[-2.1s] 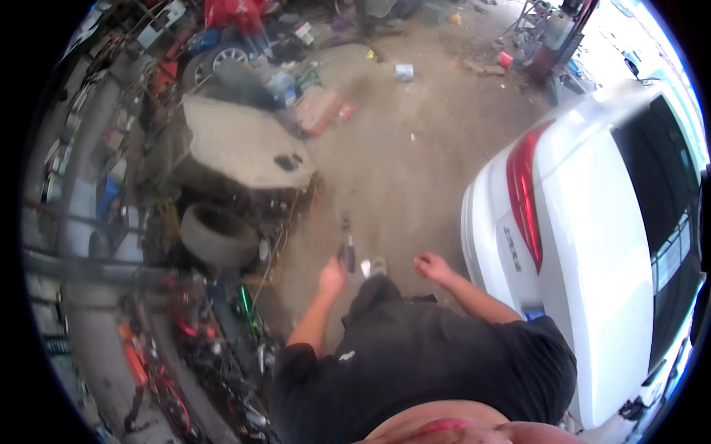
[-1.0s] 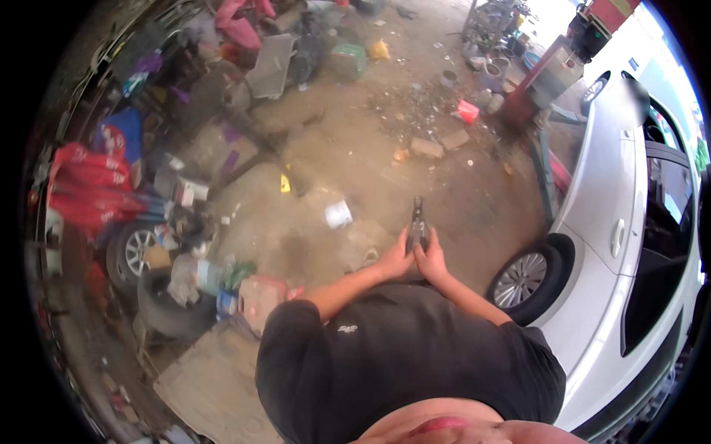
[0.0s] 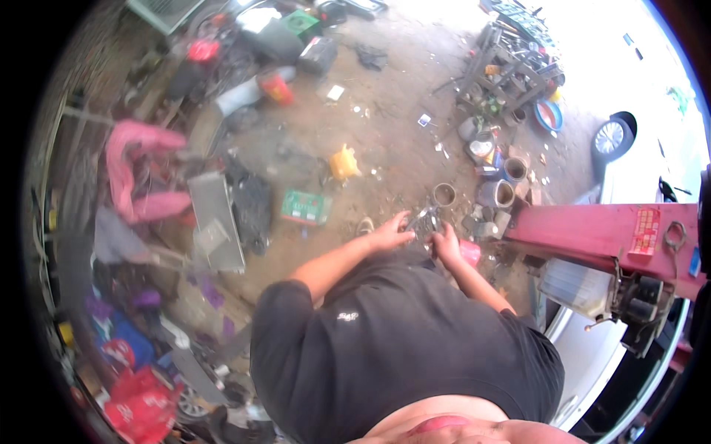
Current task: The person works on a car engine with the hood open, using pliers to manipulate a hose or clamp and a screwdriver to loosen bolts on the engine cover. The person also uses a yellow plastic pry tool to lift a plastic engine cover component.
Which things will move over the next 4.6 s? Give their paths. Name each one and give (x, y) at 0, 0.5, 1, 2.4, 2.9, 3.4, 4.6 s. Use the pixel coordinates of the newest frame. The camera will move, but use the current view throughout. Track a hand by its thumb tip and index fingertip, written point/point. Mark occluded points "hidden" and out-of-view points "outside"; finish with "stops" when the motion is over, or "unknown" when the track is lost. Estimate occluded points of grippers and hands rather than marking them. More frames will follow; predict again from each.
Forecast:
black-handled hose clamp pliers: (425, 219) (426, 61) outside (565, 21) (600, 48) (626, 81) (657, 138)
left hand: (412, 239)/(407, 216) (412, 71)/(412, 61) outside/(439, 2) (560, 13)/(560, 17) (594, 39)/(594, 43) (623, 73)/(623, 77) (658, 136)/(658, 140)
right hand: (433, 238)/(442, 223) (432, 72)/(440, 66) outside (561, 18)/(564, 23) (596, 44)/(599, 50) (622, 76)/(624, 82) (655, 131)/(655, 136)

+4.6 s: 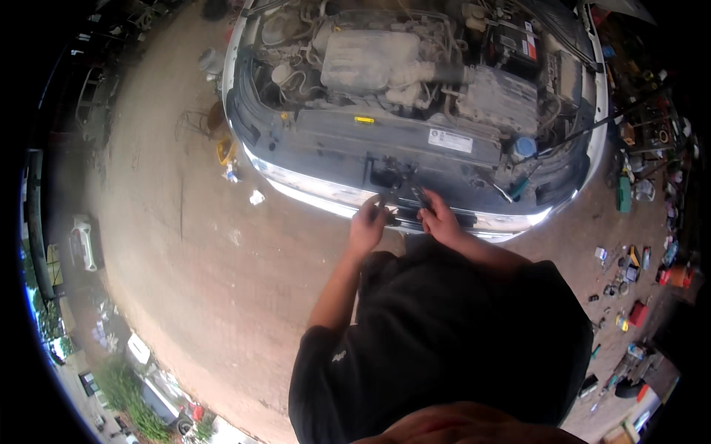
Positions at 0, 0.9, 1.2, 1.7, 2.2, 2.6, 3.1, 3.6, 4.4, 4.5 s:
black-handled hose clamp pliers: (404, 193) (438, 69) (450, 66) (450, 63) (450, 70) (453, 80) (448, 58) (455, 54) stops
left hand: (386, 210)/(383, 197) (424, 54)/(426, 51) (435, 52)/(438, 50) (436, 50)/(441, 49) (424, 67)/(425, 65) (427, 88)/(422, 84) (437, 44)/(433, 41) (445, 38)/(443, 35) (435, 38)/(437, 32) (434, 43)/(438, 42)
right hand: (422, 213)/(422, 190) (434, 88)/(448, 89) (442, 76)/(454, 81) (436, 70)/(451, 78) (434, 76)/(458, 79) (444, 85)/(439, 90) (447, 64)/(441, 65) (451, 58)/(446, 58) (456, 63)/(450, 64) (455, 64)/(449, 65)

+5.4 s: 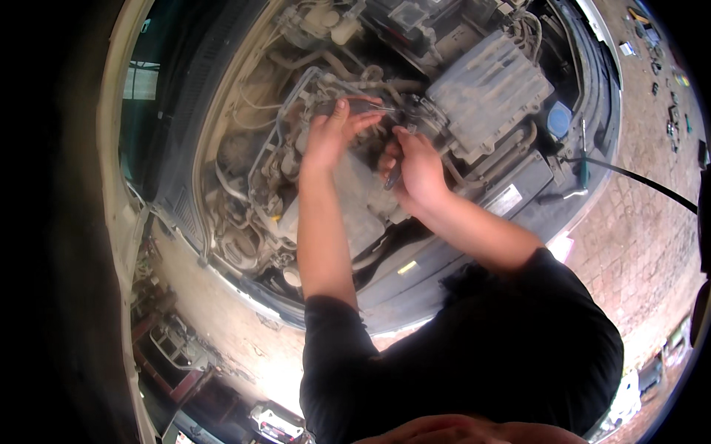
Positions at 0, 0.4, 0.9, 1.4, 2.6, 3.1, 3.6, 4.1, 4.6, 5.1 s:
black-handled hose clamp pliers: (383, 111) (384, 106) (380, 99) (380, 93) (375, 94) (371, 88) (372, 85) (374, 78) (386, 93) (355, 79)
left hand: (340, 97)/(366, 98) (342, 91)/(367, 97) (348, 80)/(371, 89) (350, 69)/(372, 81) (343, 76)/(364, 86) (344, 71)/(364, 83) (334, 76)/(356, 73) (380, 101)/(327, 55) (355, 80)/(331, 64) (365, 67)/(365, 61)
right hand: (401, 127)/(400, 133) (393, 123)/(390, 127) (392, 114)/(386, 120) (388, 109)/(378, 110) (385, 98)/(360, 101) (389, 87)/(367, 83) (387, 88)/(366, 80) (387, 86)/(370, 84) (398, 161)/(412, 136) (372, 104)/(364, 45)

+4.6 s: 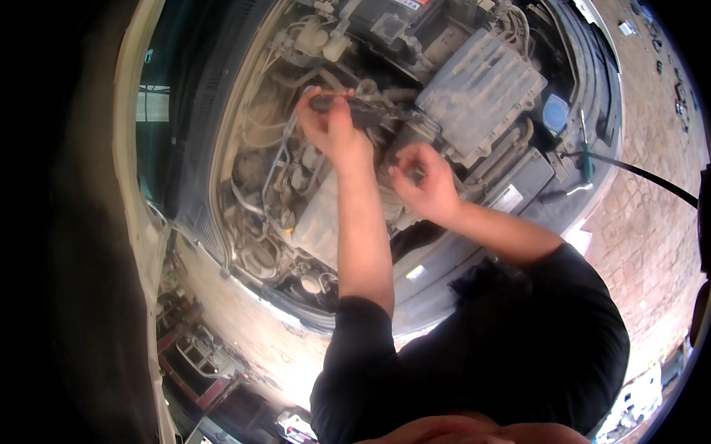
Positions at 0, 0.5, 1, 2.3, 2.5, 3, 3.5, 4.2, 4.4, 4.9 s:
black-handled hose clamp pliers: (372, 110) (341, 101) (349, 94) (365, 124) (360, 129) (371, 108) stops
left hand: (340, 102)/(318, 89) (347, 89)/(346, 83) (371, 82)/(357, 76) (325, 101)/(325, 106) (320, 109)/(319, 114) (337, 76)/(336, 81) (331, 73)/(331, 82) (331, 79)/(333, 86) (336, 74)/(340, 84) (333, 69)/(339, 83)
right hand: (392, 173)/(403, 148) (360, 122)/(346, 66) (368, 118)/(351, 96) (391, 148)/(412, 144) (395, 134)/(420, 137) (393, 136)/(416, 140) (391, 140)/(412, 139) (406, 120)/(410, 124) stops

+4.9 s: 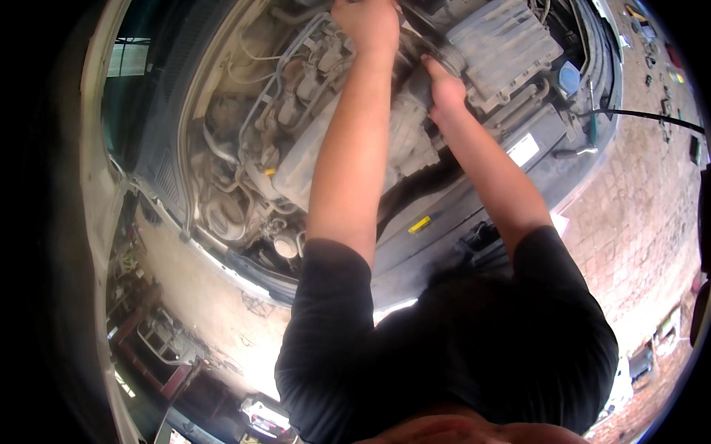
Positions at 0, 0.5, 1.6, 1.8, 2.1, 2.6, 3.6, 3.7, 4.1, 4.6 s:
black-handled hose clamp pliers: (404, 24) (405, 24) (401, 28) (401, 27) (397, 28) (393, 28) (386, 31) (386, 28) (381, 45) (381, 27)
left hand: outside outside outside outside outside outside outside/(357, 3) outside (343, 14)/(342, 21) outside
right hand: (425, 55)/(428, 66) (426, 56)/(427, 68) (425, 58)/(428, 75) (425, 58)/(428, 74) (424, 59)/(427, 74) (419, 65)/(423, 79) (455, 71)/(432, 71) (452, 75)/(433, 74) (448, 79)/(433, 80) (451, 76)/(438, 77)

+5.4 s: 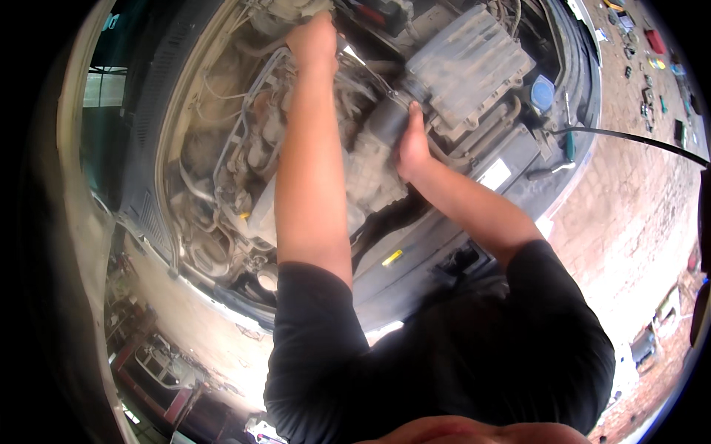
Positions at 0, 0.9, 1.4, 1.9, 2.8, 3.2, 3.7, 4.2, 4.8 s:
black-handled hose clamp pliers: (349, 51) (331, 98) (333, 93) (334, 96) (336, 102) (336, 103) (330, 98) (334, 95) (338, 100)
metal spring hose clamp: (402, 98) (408, 105) (409, 98) (412, 103) (411, 99) (410, 103) (412, 114) (404, 114) (400, 111)
left hand: (327, 15)/(327, 23) (283, 78)/(286, 87) (289, 71)/(291, 80) (289, 74)/(286, 76) (285, 90)/(289, 94) (282, 84)/(288, 94) (286, 125)/(283, 85) (308, 149)/(260, 97) (328, 128)/(279, 91)
right hand: (412, 103)/(400, 110) (419, 112)/(408, 116) (394, 111)/(421, 103) (396, 117)/(423, 113) (400, 117)/(424, 112) (398, 120)/(424, 114) (405, 134)/(426, 124) (408, 141)/(422, 120) (410, 145)/(427, 109)

